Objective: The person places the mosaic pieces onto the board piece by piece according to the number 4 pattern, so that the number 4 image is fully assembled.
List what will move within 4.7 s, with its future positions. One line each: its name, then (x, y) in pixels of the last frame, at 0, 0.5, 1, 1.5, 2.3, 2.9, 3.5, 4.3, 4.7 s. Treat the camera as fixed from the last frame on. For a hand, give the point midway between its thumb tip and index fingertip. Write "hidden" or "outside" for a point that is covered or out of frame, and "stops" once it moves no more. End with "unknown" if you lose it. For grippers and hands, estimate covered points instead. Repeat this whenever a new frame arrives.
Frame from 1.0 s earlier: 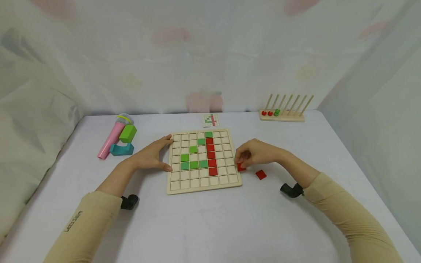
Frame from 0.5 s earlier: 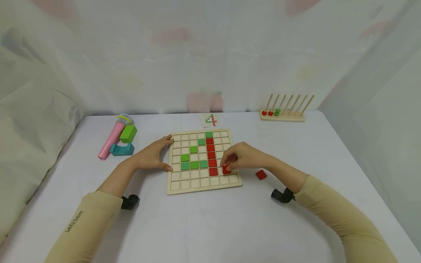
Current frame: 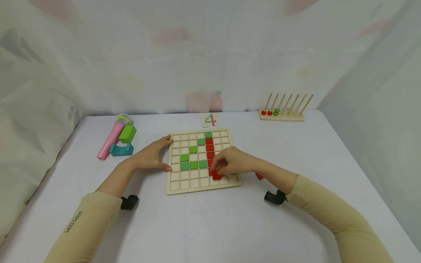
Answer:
right hand: (211, 173) (209, 177) (209, 179) (209, 178) (230, 160) (248, 164) (256, 174) (256, 177) (255, 173)

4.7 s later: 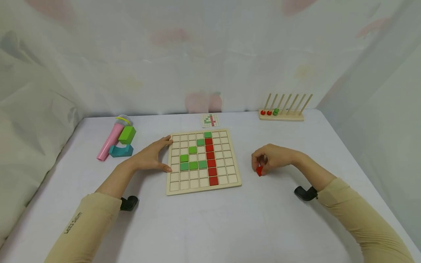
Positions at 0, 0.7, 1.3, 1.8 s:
red square mosaic tile: (260, 171) (236, 156) (222, 158) hidden
right hand: (255, 173) (230, 155) (216, 158) unknown

